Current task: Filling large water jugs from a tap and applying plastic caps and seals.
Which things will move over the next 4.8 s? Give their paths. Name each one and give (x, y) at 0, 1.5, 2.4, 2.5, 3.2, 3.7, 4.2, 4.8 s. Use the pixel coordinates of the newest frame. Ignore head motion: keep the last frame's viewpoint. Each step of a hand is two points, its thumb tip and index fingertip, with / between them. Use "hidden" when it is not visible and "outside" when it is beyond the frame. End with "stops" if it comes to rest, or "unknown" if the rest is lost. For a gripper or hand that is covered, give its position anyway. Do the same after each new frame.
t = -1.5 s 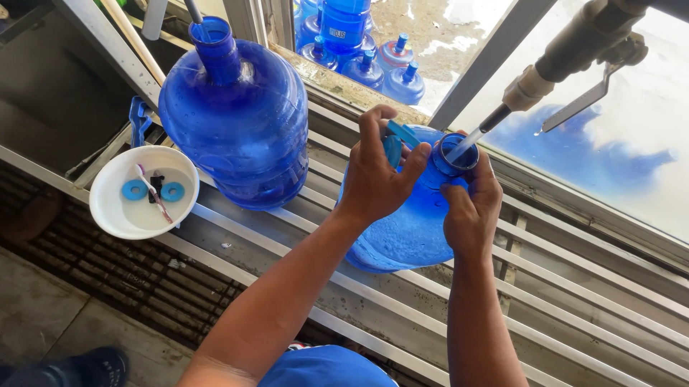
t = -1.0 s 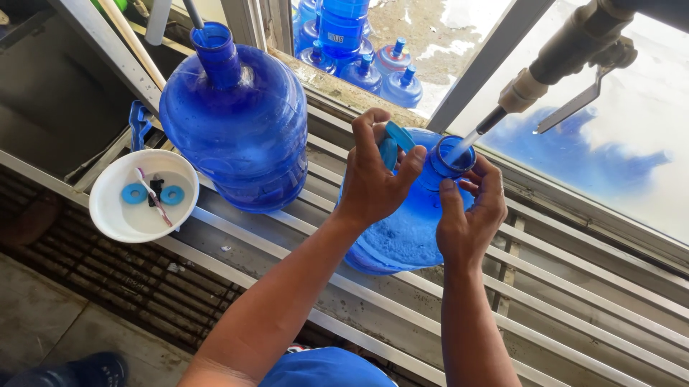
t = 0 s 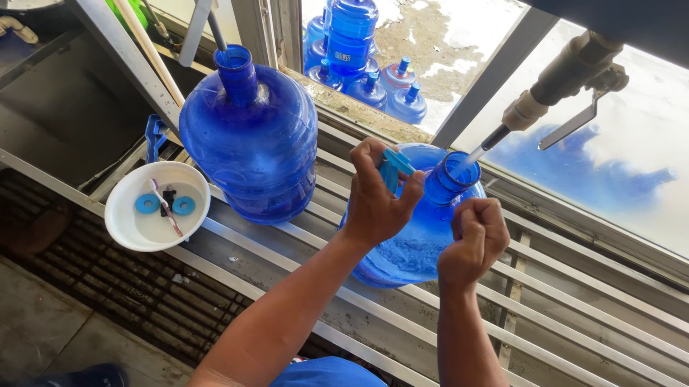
light blue plastic cap: (398, 162) (395, 157) (415, 148) (416, 146) (416, 140) (417, 142) (421, 145) (432, 151)
light blue plastic cap: (389, 178) (381, 180) (399, 172) (399, 170) (400, 163) (400, 161) (404, 167) (416, 172)
metal tap lever: (570, 125) (568, 126) (584, 128) (572, 124) (555, 122) (573, 137) (583, 138) (613, 148)
left hand: (421, 175)/(384, 147) (408, 172)/(391, 140) (430, 163)/(415, 129) (430, 160)/(414, 126) (427, 149)/(419, 124) (424, 147)/(420, 127) (429, 154)/(425, 131) (433, 156)/(429, 134)
right hand: (470, 214)/(460, 215) (573, 166)/(589, 120) (592, 163)/(600, 124) (578, 152)/(581, 121) (549, 145)/(571, 112) (567, 170)/(596, 135) (575, 172)/(595, 141) (618, 178)/(623, 139)

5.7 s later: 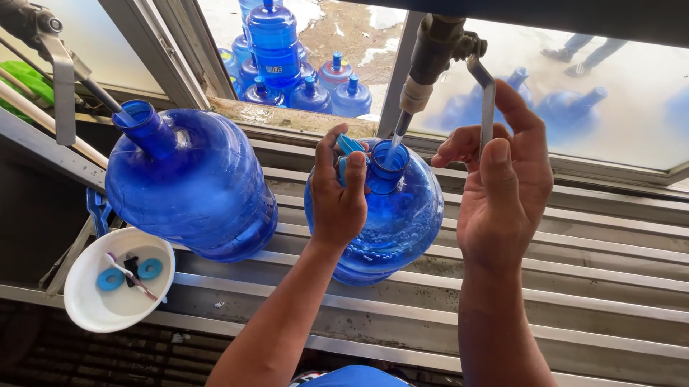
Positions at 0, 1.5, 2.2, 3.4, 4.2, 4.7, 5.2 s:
light blue plastic cap: (350, 144) (351, 146) (350, 148) (349, 146) (171, 180) (369, 189) (395, 163)
light blue plastic cap: (343, 171) (342, 172) (343, 172) (343, 171) (166, 216) (286, 209) (249, 192)
metal tap lever: (488, 102) (487, 101) (486, 103) (484, 108) (524, 99) stops
left hand: (358, 155)/(348, 128) (358, 155)/(348, 129) (359, 157)/(349, 130) (358, 155)/(348, 128) (190, 194)/(152, 155) (328, 203)/(322, 159) (400, 143)/(401, 147)
right hand: (498, 144)/(490, 98) (498, 141)/(500, 102) (500, 142)/(502, 99) (538, 156)/(506, 110) (241, 181)/(240, 156) (366, 183)/(371, 169) (418, 144)/(407, 131)

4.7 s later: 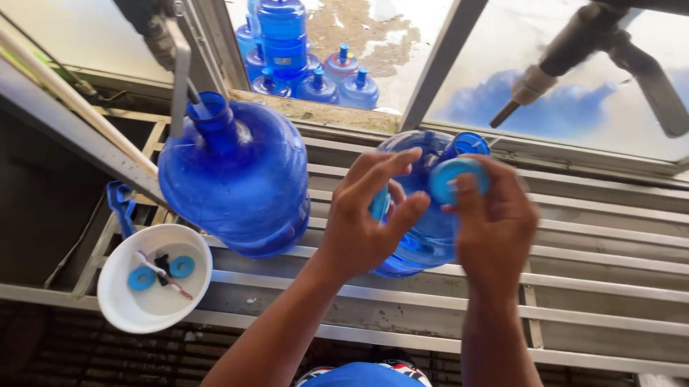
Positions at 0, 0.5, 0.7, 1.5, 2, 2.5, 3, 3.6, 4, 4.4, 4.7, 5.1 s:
blue water jug: (422, 215) (436, 213) (439, 215) (432, 207) (435, 205) (440, 207) (448, 206) (452, 207) (458, 208) (460, 206) (428, 205) (452, 202)
light blue plastic cap: (458, 181) (463, 153) (460, 158) (472, 150) (473, 147) (473, 145) (472, 146) (470, 148) (470, 148) (469, 147) (476, 152) (476, 149)
light blue plastic cap: (378, 203) (343, 187) (326, 178) (263, 148) (254, 161) (232, 182) (228, 172) (233, 168) (253, 156) (335, 220) (316, 209) (257, 174)
metal tap lever: (180, 86) (180, 86) (180, 86) (189, 71) (200, 78) (201, 84) (185, 83) (178, 80) (191, 71) (202, 66) stops
left hand: (423, 196)/(416, 151) (474, 133)/(468, 136) (471, 135)/(470, 138) (268, 138)/(184, 96) (256, 154)/(182, 107) (235, 181)/(179, 122) (235, 182)/(181, 120) (241, 176)/(185, 118) (268, 158)/(203, 106) (346, 202)/(345, 199) (352, 221)/(352, 215) (297, 134)/(253, 143)
right hand: (456, 175)/(459, 160) (487, 133)/(472, 120) (477, 126)/(457, 127) (497, 139)/(471, 130) (497, 140)/(471, 128) (494, 141)/(469, 127) (492, 141)/(468, 127) (486, 144)/(466, 129) (484, 146)/(468, 128) (450, 169)/(449, 128) (443, 173)/(449, 141) (440, 162)/(454, 143)

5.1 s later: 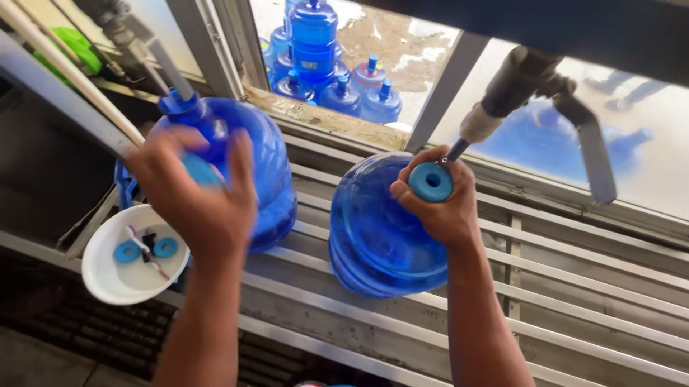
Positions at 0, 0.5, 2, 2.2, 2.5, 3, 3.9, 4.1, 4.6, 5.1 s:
blue water jug: (388, 228) (368, 247) (615, 365) outside outside outside hidden hidden hidden hidden
blue water jug: (248, 172) (248, 172) (248, 172) (248, 172) (248, 172) (248, 172) (248, 172) (223, 167) (220, 166) (184, 154)
light blue plastic cap: (431, 182) (427, 181) (663, 329) outside hidden hidden hidden hidden hidden hidden
light blue plastic cap: (201, 170) (67, 104) hidden hidden hidden hidden (181, 148) hidden hidden hidden
metal tap lever: (167, 67) (130, 68) hidden hidden hidden hidden (163, 81) stops
left hand: (250, 140)/(202, 141) (137, 100)/(79, 100) (437, 294)/(458, 301) (511, 310)/(525, 315) outside/(682, 377) (541, 312)/(486, 283) (217, 129)/(175, 111) (247, 114)/(208, 108) (244, 123)/(218, 112) (232, 125)/(214, 110)
right hand: (394, 189)/(411, 172) (392, 187)/(408, 170) (605, 314)/(638, 302) outside unknown

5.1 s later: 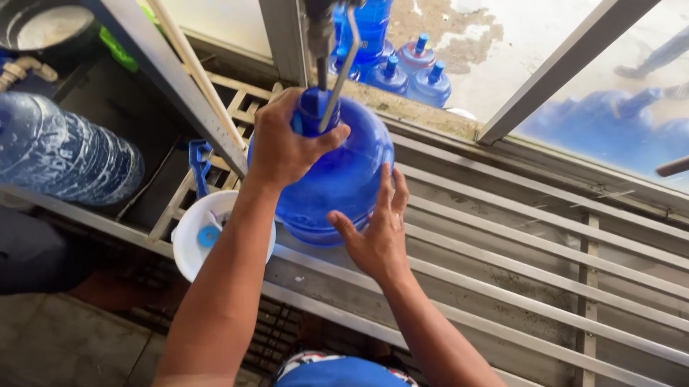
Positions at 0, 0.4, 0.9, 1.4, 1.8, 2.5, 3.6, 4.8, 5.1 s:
blue water jug: (323, 172) (295, 191) stops
light blue plastic cap: hidden (226, 218) (220, 237) (232, 246) (271, 277) (234, 257) (280, 77) (294, 90) (292, 91)
metal tap lever: (342, 77) (342, 77) (342, 77) (342, 77) (342, 77) (342, 77) (362, 71) stops
left hand: (348, 128)/(324, 108) (241, 211)/(240, 207) (223, 245)/(218, 234) (231, 253)/(236, 241) (276, 256)/(293, 262) (233, 256)/(227, 253) (288, 78)/(277, 55) (277, 97)/(302, 69) (277, 99)/(300, 71)
right hand: (329, 215)/(391, 161) (349, 260)/(357, 240) (314, 289)/(316, 274) (294, 288)/(295, 269) (287, 274)/(284, 257) (309, 255)/(311, 245) (338, 107)/(375, 23) (339, 110)/(377, 24) (343, 113)/(377, 24)

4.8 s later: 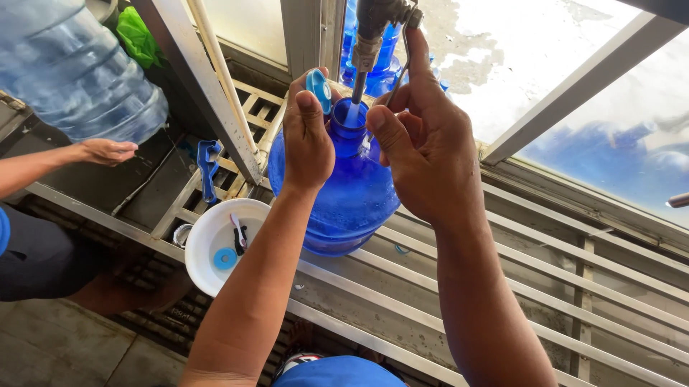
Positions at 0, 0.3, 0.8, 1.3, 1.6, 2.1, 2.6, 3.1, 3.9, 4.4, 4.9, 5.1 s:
light blue plastic cap: (319, 91) (318, 92) (316, 90) (316, 88) (316, 89) (313, 90) (319, 83) (327, 87) stops
metal tap lever: (401, 75) (399, 76) (400, 78) (401, 80) (401, 80) (403, 78) (389, 83) (391, 81) (402, 58) (404, 64) (397, 76) (401, 76)
left hand: (304, 97)/(326, 72) (305, 98)/(325, 73) (305, 98)/(320, 72) (307, 96)/(320, 71) (307, 98)/(320, 72) (306, 95)/(314, 69) (317, 94)/(317, 64) (318, 95)/(325, 62) (321, 97)/(333, 68) (318, 98)/(333, 62) (320, 90)/(326, 65) (322, 93)/(328, 67)
right hand: (370, 112)/(415, 33) (374, 116)/(415, 33) (372, 118)/(416, 35) (372, 119)/(417, 35) (373, 119)/(417, 35) (374, 124)/(422, 39) (382, 123)/(406, 67) (385, 128)/(383, 102) (382, 88)/(383, 107) (381, 95)/(383, 114) (407, 90)/(379, 123) (402, 89)/(374, 120)

